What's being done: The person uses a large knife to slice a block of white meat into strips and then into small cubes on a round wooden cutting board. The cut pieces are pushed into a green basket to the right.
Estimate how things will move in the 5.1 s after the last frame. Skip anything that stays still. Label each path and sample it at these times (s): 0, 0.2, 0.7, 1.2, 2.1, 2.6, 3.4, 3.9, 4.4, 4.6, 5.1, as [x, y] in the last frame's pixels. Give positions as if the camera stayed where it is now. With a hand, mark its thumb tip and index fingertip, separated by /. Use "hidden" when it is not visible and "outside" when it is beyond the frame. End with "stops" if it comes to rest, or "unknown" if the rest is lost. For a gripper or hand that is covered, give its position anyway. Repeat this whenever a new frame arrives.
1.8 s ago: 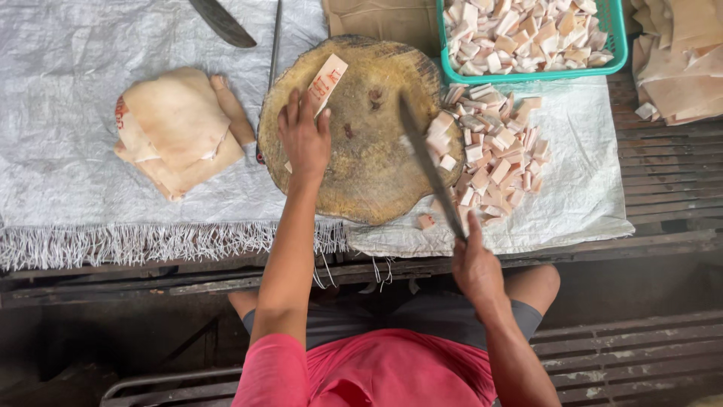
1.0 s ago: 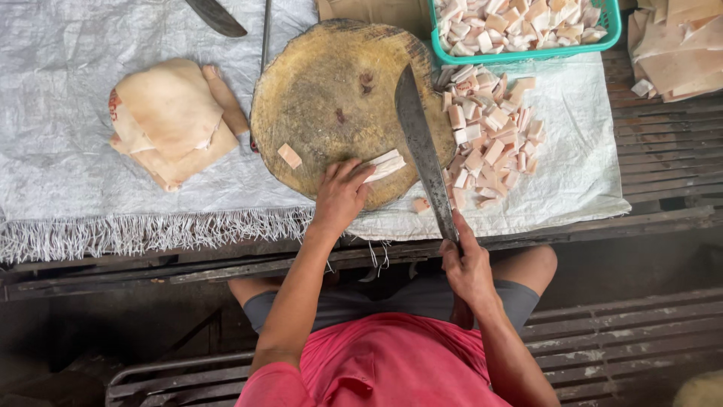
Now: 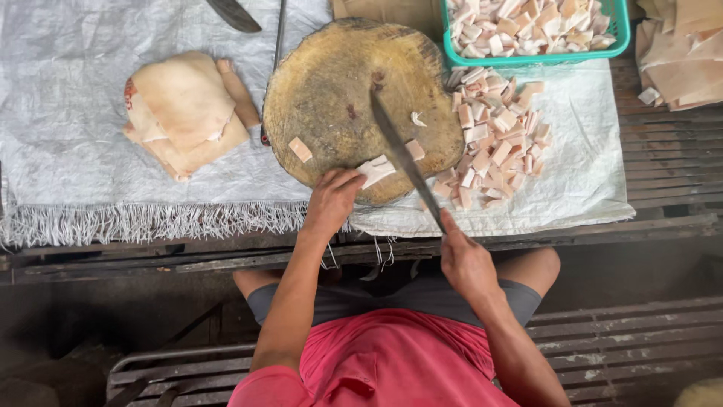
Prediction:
large machete knife with wooden handle: [419, 184] [446, 166] [420, 166] [386, 198] [416, 175] [408, 180] [470, 204] [420, 190] [501, 150] [420, 175] [425, 190]
large sheet of pork skin: [185, 101] [185, 101] [185, 101] [185, 101] [185, 101] [372, 112] [382, 152] [379, 148] [393, 131] [396, 130] [384, 153]
left hand: [355, 189]/[361, 179] [357, 187]/[364, 176] [361, 184]/[364, 177] [343, 174]/[341, 168] [369, 153]/[371, 137] [366, 130]/[344, 110] [420, 183]/[421, 170] [374, 198]/[350, 167] [376, 167]/[362, 155] [377, 168]/[368, 159] [356, 183]/[357, 182]
right hand: [446, 243]/[448, 209] [458, 241]/[473, 214] [443, 245]/[452, 223] [428, 262]/[426, 230] [426, 220]/[431, 186] [409, 212]/[420, 182] [467, 259]/[485, 221] [439, 254]/[443, 223] [489, 235]/[512, 209] [442, 240]/[444, 206] [452, 252]/[454, 220]

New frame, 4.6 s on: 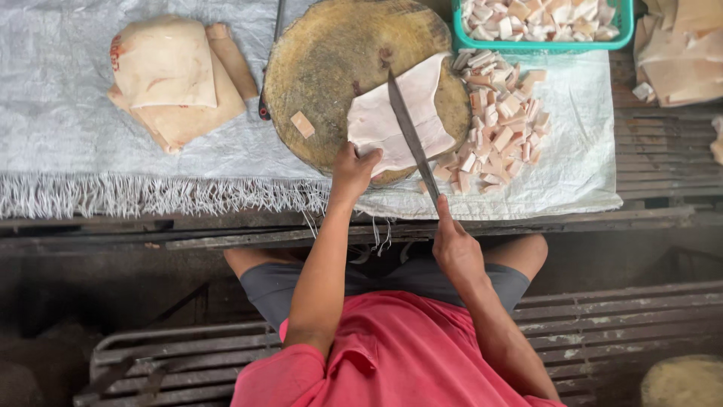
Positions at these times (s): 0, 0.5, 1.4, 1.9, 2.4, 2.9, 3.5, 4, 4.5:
large machete knife with wooden handle: [421, 164] [426, 180] [401, 163] [435, 162] [415, 166] [436, 150] [429, 165] [401, 172] [395, 146]
large sheet of pork skin: [400, 118] [385, 141] [350, 175] [375, 155] [367, 154] [371, 156] [371, 157] [374, 161] [386, 165]
left hand: [378, 156]/[369, 146] [356, 170]/[357, 169] [338, 184]/[341, 176] [357, 142]/[350, 146] [353, 167]/[337, 127] [352, 159]/[326, 127] [359, 160]/[340, 137] [357, 164]/[336, 140] [378, 179]/[366, 154]
right hand: [440, 229]/[444, 196] [450, 241]/[453, 210] [429, 222]/[428, 190] [447, 212]/[457, 177] [441, 225]/[444, 193] [457, 226]/[466, 198] [444, 223]/[453, 192] [427, 238]/[428, 201] [419, 206]/[421, 175]

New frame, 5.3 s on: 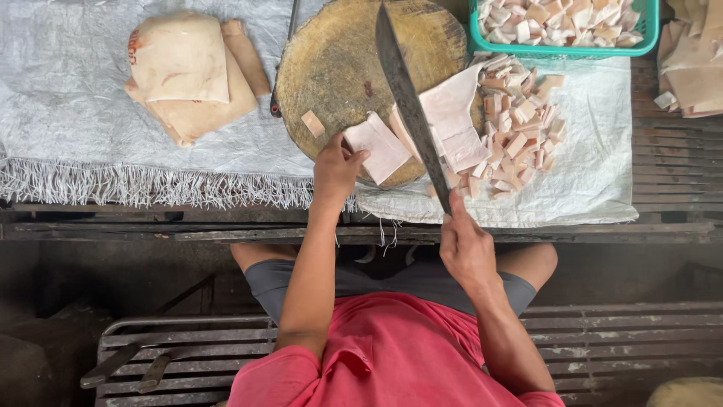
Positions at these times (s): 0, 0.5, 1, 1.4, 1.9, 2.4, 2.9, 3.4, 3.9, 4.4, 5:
large machete knife with wooden handle: [427, 149] [409, 158] [412, 165] [451, 172] [462, 162] [458, 158] [458, 153] [468, 160] [448, 158] [449, 162] [432, 156]
half sheet of pork skin: [454, 119] [454, 119] [454, 119] [454, 119] [454, 119] [454, 119] [528, 72] [474, 102] [414, 150] [412, 143] [401, 144]
stack of pork skin strips: hidden hidden hidden [421, 141] [438, 142] [443, 116] [369, 67] stops
left hand: [365, 153]/[346, 139] [367, 173]/[363, 139] [385, 161]/[380, 145] [409, 162]/[413, 145] [417, 169]/[438, 122] [422, 149]/[424, 130] [446, 110]/[439, 80] [416, 127]/[413, 121] [382, 170]/[373, 159] [391, 171]/[380, 155] [381, 158]/[379, 164]
right hand: [450, 223]/[458, 190] [442, 219]/[439, 185] [438, 218]/[437, 181] [455, 213]/[463, 181] [460, 210]/[467, 180] [454, 198]/[452, 183] [453, 193]/[449, 182] [462, 204]/[471, 178] [462, 224]/[475, 188] [461, 220]/[471, 184] [454, 229]/[459, 193]

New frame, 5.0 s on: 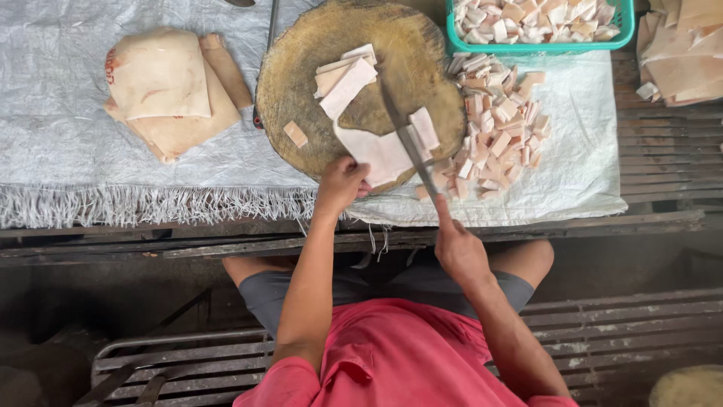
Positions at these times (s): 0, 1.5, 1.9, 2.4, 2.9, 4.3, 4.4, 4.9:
large machete knife with wooden handle: [417, 161] [411, 173] [404, 157] [397, 144] [403, 154] [472, 146] [465, 145] [471, 144]
long pork skin strip: hidden [377, 154] [384, 152] [384, 157] [378, 169] [389, 152] stops
short pork skin strip: hidden [415, 139] [415, 139] [415, 139] [415, 139] [445, 128] [434, 108] [370, 72]
left hand: [367, 166]/[366, 172] [360, 170]/[347, 156] [383, 180]/[373, 126] [385, 167]/[377, 152] [382, 176]/[376, 172] [429, 147]/[432, 129] [418, 132]/[415, 126] [423, 151]/[450, 94]
right hand: [444, 231]/[446, 196] [439, 230]/[441, 194] [431, 217]/[433, 183] [427, 206]/[428, 171] [431, 210]/[430, 173] [465, 181]/[484, 150] [460, 180]/[478, 148] [463, 184]/[486, 153]

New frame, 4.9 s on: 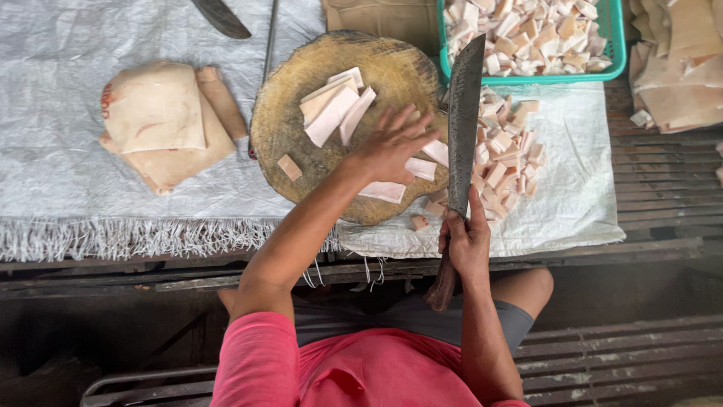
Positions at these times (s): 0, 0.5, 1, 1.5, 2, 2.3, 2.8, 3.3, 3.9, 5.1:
large machete knife with wooden handle: [460, 175] [451, 172] [434, 172] [440, 187] [435, 194] [490, 182] [459, 180] [431, 181] [433, 196] [457, 204]
long pork skin strip: [381, 191] [381, 191] [381, 191] [375, 199] [394, 199] [389, 200] [396, 199] [387, 200] [386, 200] hidden
short pork skin strip: [436, 151] [417, 144] [383, 132] [363, 125] [363, 125] [363, 125] [363, 125] [363, 125] [363, 125] [373, 125]
short pork skin strip: [420, 168] [401, 146] [368, 130] [328, 110] stops
left hand: [412, 182]/[438, 126] [400, 149]/[402, 133] [386, 143]/[391, 112] [378, 175]/[360, 140] [374, 199]/[359, 184] [367, 198]/[362, 195] [368, 203]/[364, 197] [374, 202]/[371, 196] [379, 205]/[371, 199] [371, 140]/[363, 117]
right hand: [452, 215]/[475, 184] [444, 209]/[464, 178] [431, 210]/[448, 178] [440, 230]/[454, 192] [446, 247]/[456, 212] [481, 262]/[507, 240] [464, 262]/[481, 235] [448, 258]/[456, 223] [447, 276]/[461, 249] [466, 252]/[477, 220]

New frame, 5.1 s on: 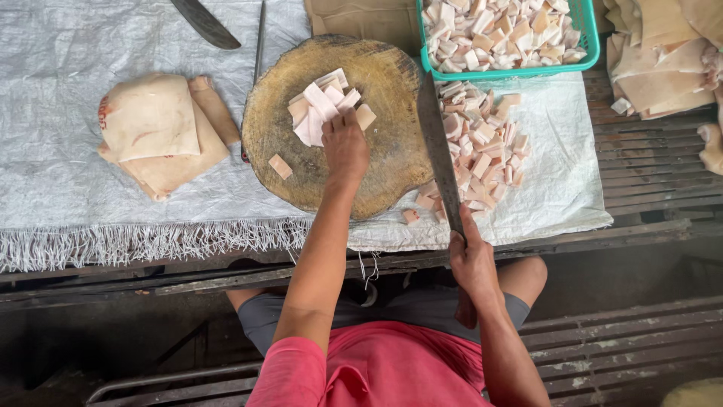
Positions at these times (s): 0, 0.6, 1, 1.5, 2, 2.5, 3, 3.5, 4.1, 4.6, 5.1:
large machete knife with wooden handle: [446, 190] [448, 163] [416, 178] [408, 189] [460, 182] [443, 191] [453, 169] [441, 176] [418, 201] [450, 187] [405, 193]
short pork skin strip: [361, 118] [379, 167] [374, 173] [371, 174] hidden hidden hidden hidden hidden hidden hidden
short pork skin strip: [321, 102] [321, 102] [321, 102] [321, 102] [319, 104] [375, 159] [376, 174] [382, 176] [386, 177] hidden hidden
small pork skin strip: hidden hidden hidden hidden hidden [350, 138] [350, 138] [350, 138] [350, 138] [377, 157] [380, 171]
left hand: [361, 133]/[351, 111] [369, 187]/[364, 166] [371, 186]/[363, 174] [361, 178]/[358, 166] [327, 139]/[303, 114] [374, 166]/[367, 154] [368, 193]/[365, 161] [376, 187]/[367, 175] [350, 160]/[343, 154] [373, 171]/[371, 155] [371, 188]/[368, 171]
right hand: [456, 236]/[466, 204] [456, 241]/[473, 215] [444, 250]/[448, 215] [435, 259]/[440, 222] [468, 227]/[477, 196] [452, 242]/[462, 208] [459, 250]/[479, 224] [463, 260]/[472, 229] [445, 276]/[450, 242] [460, 235]/[469, 205] [436, 255]/[432, 221]

